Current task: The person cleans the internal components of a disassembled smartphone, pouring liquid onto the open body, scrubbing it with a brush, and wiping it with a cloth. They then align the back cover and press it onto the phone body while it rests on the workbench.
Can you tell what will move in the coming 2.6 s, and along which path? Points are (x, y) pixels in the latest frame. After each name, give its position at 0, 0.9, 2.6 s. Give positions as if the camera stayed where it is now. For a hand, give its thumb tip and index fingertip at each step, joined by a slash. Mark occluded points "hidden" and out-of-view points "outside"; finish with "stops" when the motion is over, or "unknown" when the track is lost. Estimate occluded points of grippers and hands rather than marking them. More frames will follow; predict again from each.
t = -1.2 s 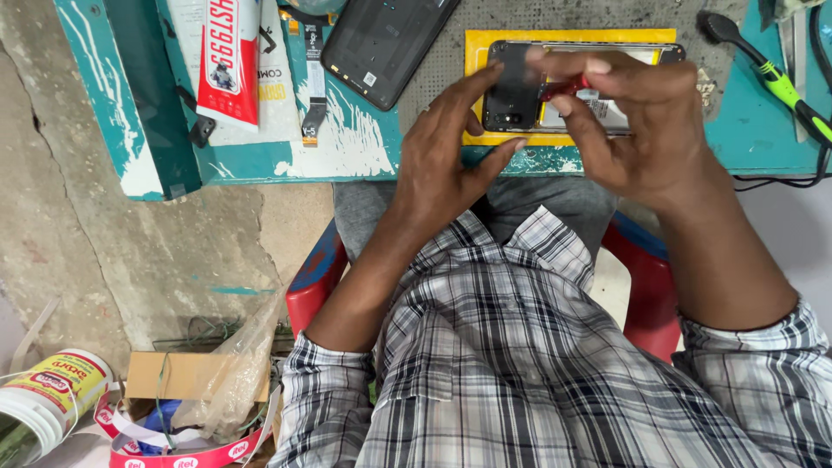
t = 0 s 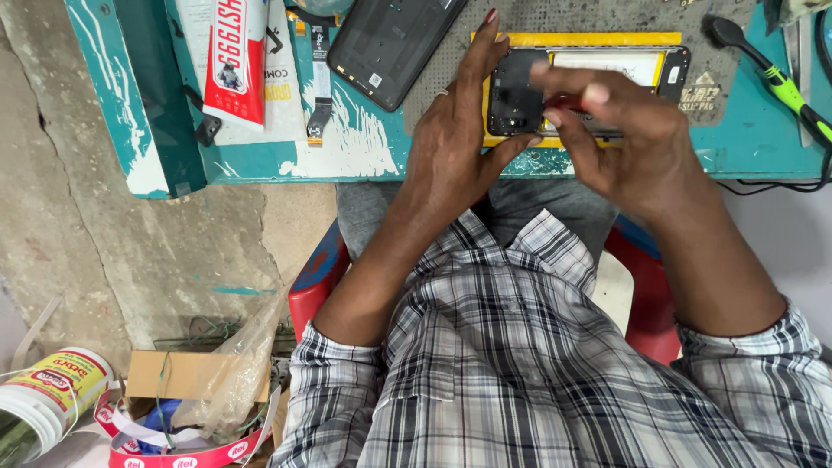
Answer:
left hand: (537, 136)/(483, 22) (525, 202)/(481, 73) unknown
right hand: (544, 109)/(605, 87) (780, 114)/outside outside

